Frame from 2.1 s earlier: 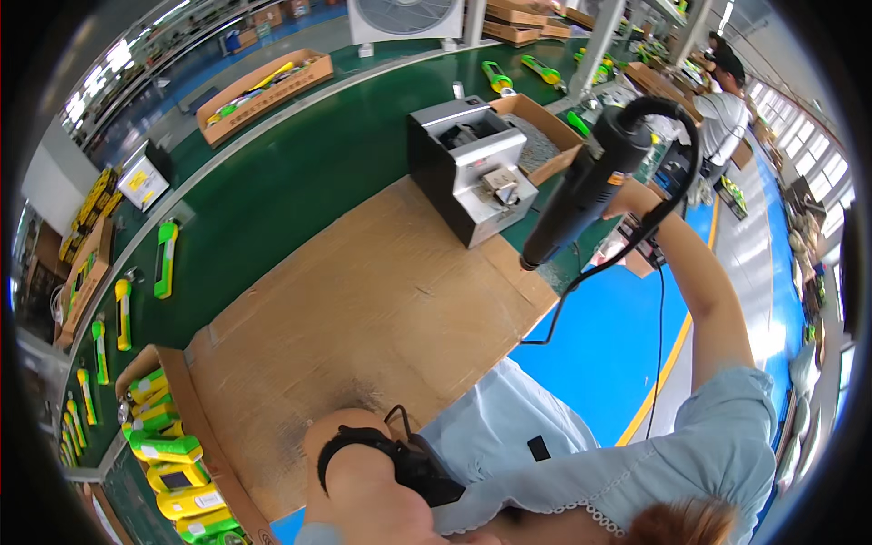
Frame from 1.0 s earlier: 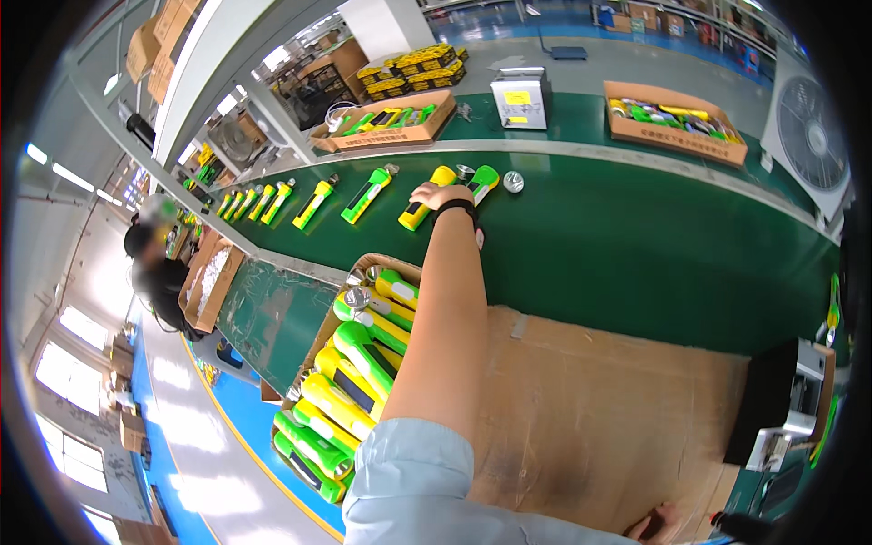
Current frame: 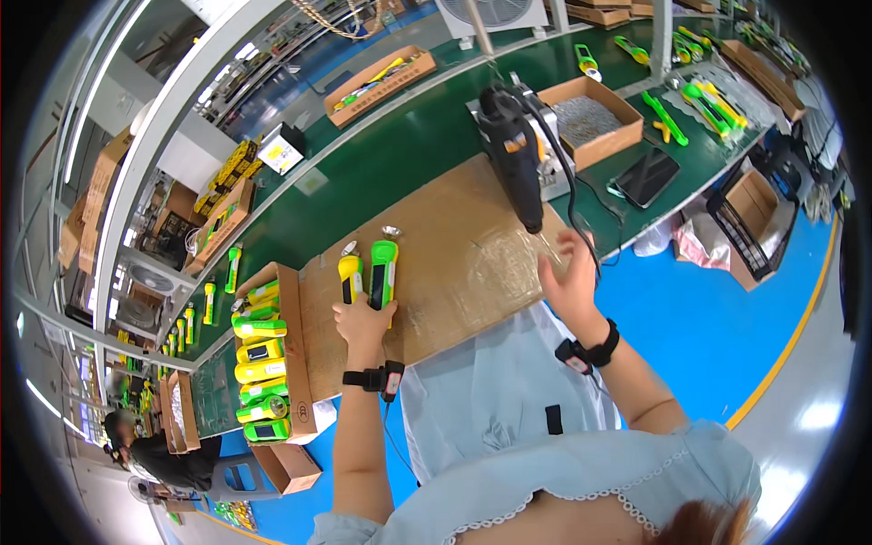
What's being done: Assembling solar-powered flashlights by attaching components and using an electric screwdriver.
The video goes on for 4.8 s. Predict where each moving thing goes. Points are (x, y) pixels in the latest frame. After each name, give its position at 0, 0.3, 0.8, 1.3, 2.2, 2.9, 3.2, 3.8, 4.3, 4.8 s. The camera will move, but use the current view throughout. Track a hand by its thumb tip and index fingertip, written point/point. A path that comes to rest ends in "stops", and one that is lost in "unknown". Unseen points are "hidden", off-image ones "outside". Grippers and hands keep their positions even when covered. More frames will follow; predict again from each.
black electric screwdriver: (514, 157) (514, 131) (559, 92) (538, 87) (518, 193) (520, 214) (535, 207) (527, 211) (539, 210) (537, 216)
green solar flashlight: (383, 277) (384, 281) (381, 289) (381, 289) (379, 284) (434, 307) (441, 310) (443, 314) (443, 314) (443, 323)
yellow solar flashlight: (352, 286) (358, 301) stops
left hand: (393, 305)/(365, 303) (406, 309)/(386, 303) (412, 446)/(423, 445) (405, 475)/(417, 468) (406, 324)/(388, 298) (486, 313)/(461, 285) (490, 299)/(461, 282) (490, 300)/(461, 287) (491, 301)/(461, 291) (490, 303)/(465, 300)
right hand: (541, 259)/(563, 234) (510, 186)/(559, 134) (532, 122)/(554, 81) (515, 112)/(526, 80) (445, 226)/(480, 195) (447, 257)/(470, 181) (467, 248)/(497, 178) (464, 252)/(484, 209) (474, 247)/(491, 185) (477, 251)/(498, 184)

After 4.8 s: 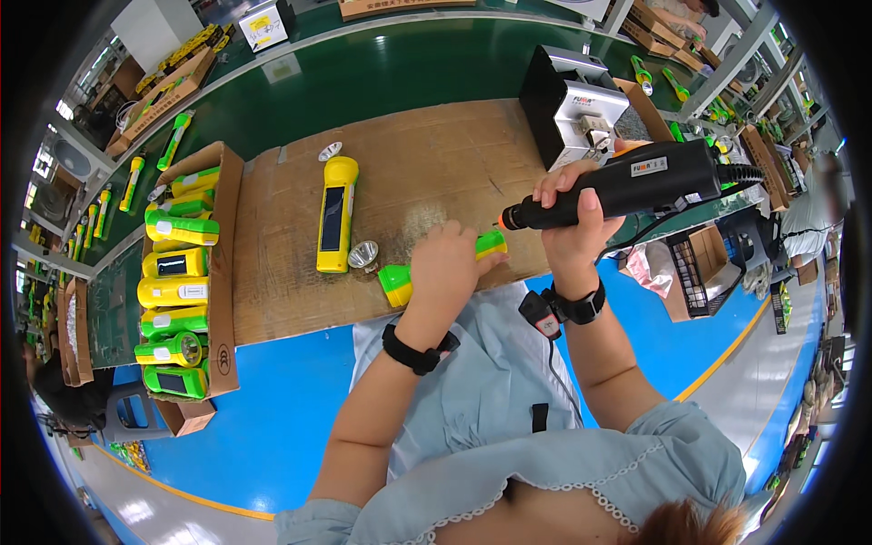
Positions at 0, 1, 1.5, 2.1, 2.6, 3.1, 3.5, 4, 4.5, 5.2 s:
black electric screwdriver: (620, 185) (588, 179) (676, 152) (643, 85) (623, 166) (563, 163) (607, 168) (669, 97) (648, 145) (587, 180)
green solar flashlight: (443, 266) (449, 257) (452, 263) (456, 264) (453, 268) (454, 263) (456, 265) (461, 263) (470, 250) (468, 244)
left hand: (502, 257)/(469, 245) (507, 261)/(488, 232) (506, 269)/(493, 236) (508, 267)/(501, 239) (509, 271)/(505, 243) (510, 270)/(499, 239) (509, 273)/(498, 240) (488, 271)/(477, 233) (453, 273)/(441, 240) (479, 259)/(466, 227)
right hand: (586, 195)/(615, 137) (532, 204)/(555, 155) (645, 137)/(672, 113) (619, 72)/(635, 73) (570, 182)/(602, 132) (514, 194)/(543, 148) (554, 188)/(584, 133) (644, 88)/(665, 91) (616, 135)/(636, 114) (527, 198)/(559, 140)

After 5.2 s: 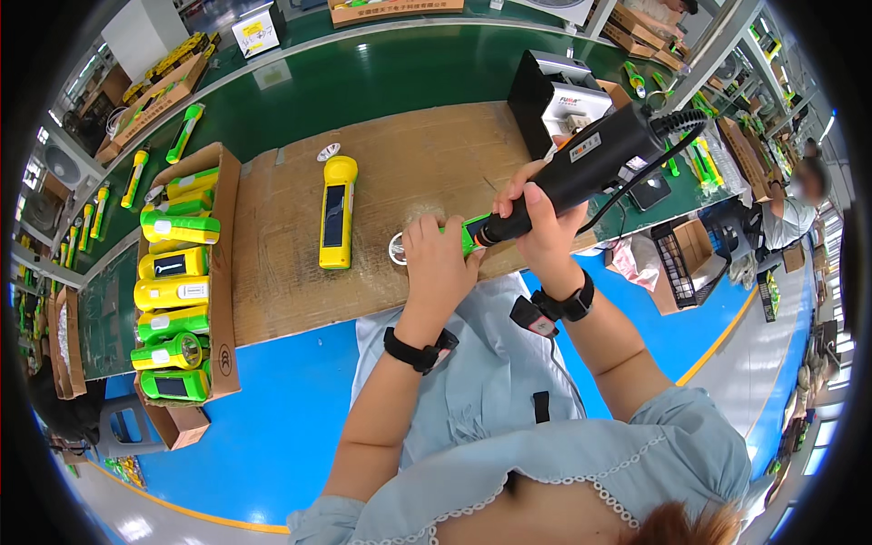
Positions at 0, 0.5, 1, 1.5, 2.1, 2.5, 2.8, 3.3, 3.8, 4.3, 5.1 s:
black electric screwdriver: (579, 170) (546, 174) (619, 138) (634, 81) (585, 153) (547, 138) (540, 139) (480, 138) (647, 184) (654, 227) (627, 77)
green solar flashlight: (466, 237) (468, 239) (491, 235) (500, 237) (488, 245) (482, 244) (480, 241) (489, 234) (473, 212) (489, 61) (489, 61)
yellow solar flashlight: (337, 213) (337, 213) (337, 213) (337, 213) (337, 213) (337, 213) (337, 213) (337, 213) (337, 213) (337, 213) (432, 245)
left hand: (476, 252)/(463, 222) (477, 253)/(463, 216) (458, 257)/(450, 215) (447, 269)/(452, 226) (457, 264)/(451, 227) (449, 268)/(452, 226) (452, 267)/(448, 224) (451, 263)/(443, 222) (451, 261)/(428, 232) (450, 177)/(422, 150) (445, 276)/(435, 231)
right hand: (525, 187)/(552, 135) (491, 199)/(519, 151) (569, 139)/(596, 119) (606, 78)/(627, 72) (538, 168)/(561, 118) (502, 161)/(526, 113) (494, 160)/(517, 112) (444, 181)/(458, 126) (605, 189)/(623, 146) (614, 220)/(644, 194) (605, 79)/(621, 68)

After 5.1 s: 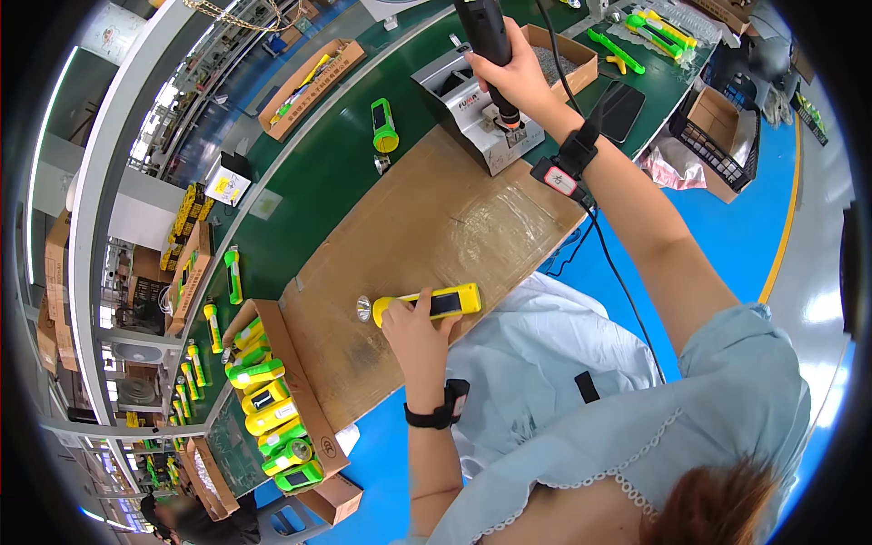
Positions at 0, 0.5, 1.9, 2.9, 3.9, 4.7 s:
black electric screwdriver: (488, 41) (549, 170) (574, 91) (524, 136) (468, 148) (541, 50)
yellow solar flashlight: (428, 305) (442, 279) (448, 279) (444, 278) stops
left hand: (457, 320)/(428, 290) (478, 266)/(446, 255) (484, 264)/(450, 254) (485, 263)/(451, 254) (486, 263)/(452, 254) (457, 295)/(427, 271)
right hand: (467, 64)/(479, 35) (506, 211)/(511, 137) (532, 117)/(552, 57) (477, 171)/(501, 133) (442, 192)/(451, 142) (501, 66)/(527, 45)

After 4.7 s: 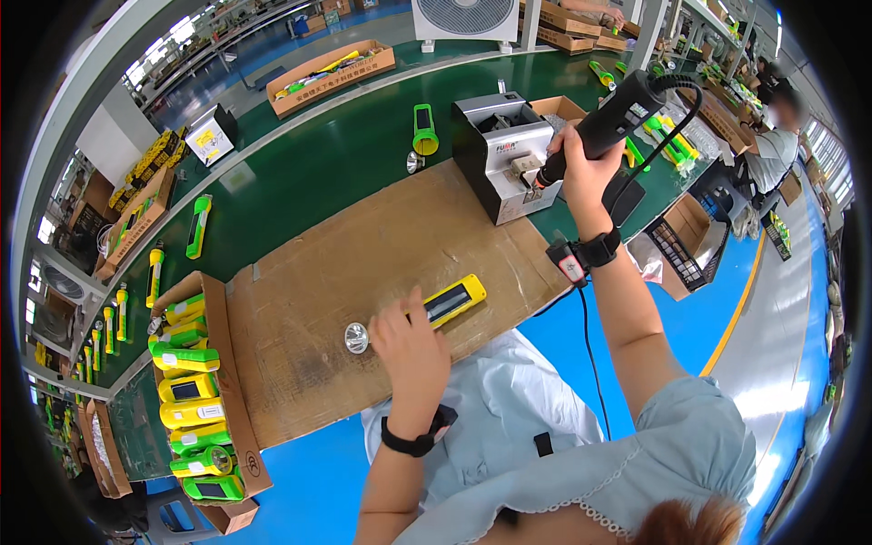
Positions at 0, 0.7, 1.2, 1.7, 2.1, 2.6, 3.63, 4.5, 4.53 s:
black electric screwdriver: (602, 128) (564, 206) (506, 236) (485, 234) (590, 122) (546, 121) (549, 183) (468, 216) (463, 215)
yellow solar flashlight: (431, 312) (448, 304) (437, 311) (439, 311) (454, 300) (455, 303) (466, 311) (457, 308) (455, 307)
left hand: (437, 332)/(415, 299) (452, 320)/(430, 297) (453, 319)/(431, 298) (451, 321)/(427, 296) (441, 333)/(427, 297) (435, 340)/(428, 301) (453, 333)/(437, 303) (453, 328)/(435, 295) (452, 328)/(434, 294)
right hand: (563, 128)/(591, 119) (514, 233)/(534, 167) (452, 280)/(470, 215) (439, 282)/(451, 223) (558, 128)/(586, 97) (524, 134)/(538, 118) (511, 205)/(521, 143) (429, 263)/(437, 193) (426, 266)/(432, 198)

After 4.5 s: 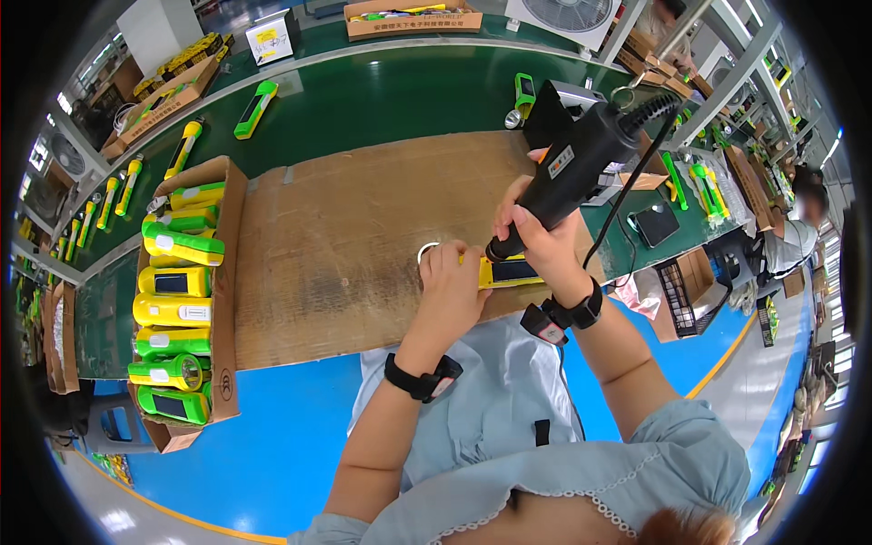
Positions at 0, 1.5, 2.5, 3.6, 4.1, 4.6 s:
black electric screwdriver: (561, 177) (534, 158) (583, 174) (638, 145) (681, 130) (671, 141)
yellow solar flashlight: (496, 270) (441, 96) (478, 90) stops
green solar flashlight: (256, 109) (256, 109) (214, 137) (376, 266) (490, 250) (492, 238)
yellow solar flashlight: (184, 150) (184, 150) (199, 131) (337, 237) (330, 249) (330, 249)
left hand: (485, 290)/(481, 250) (446, 126)/(419, 113) (212, 167)/(190, 165) (377, 304)/(348, 263) (449, 289)/(456, 243) (466, 273)/(459, 247)
right hand: (513, 211)/(533, 151) (491, 171)/(518, 141) (519, 179)/(542, 155) (599, 146)/(642, 133) (652, 115)/(670, 117) (648, 124)/(667, 112)

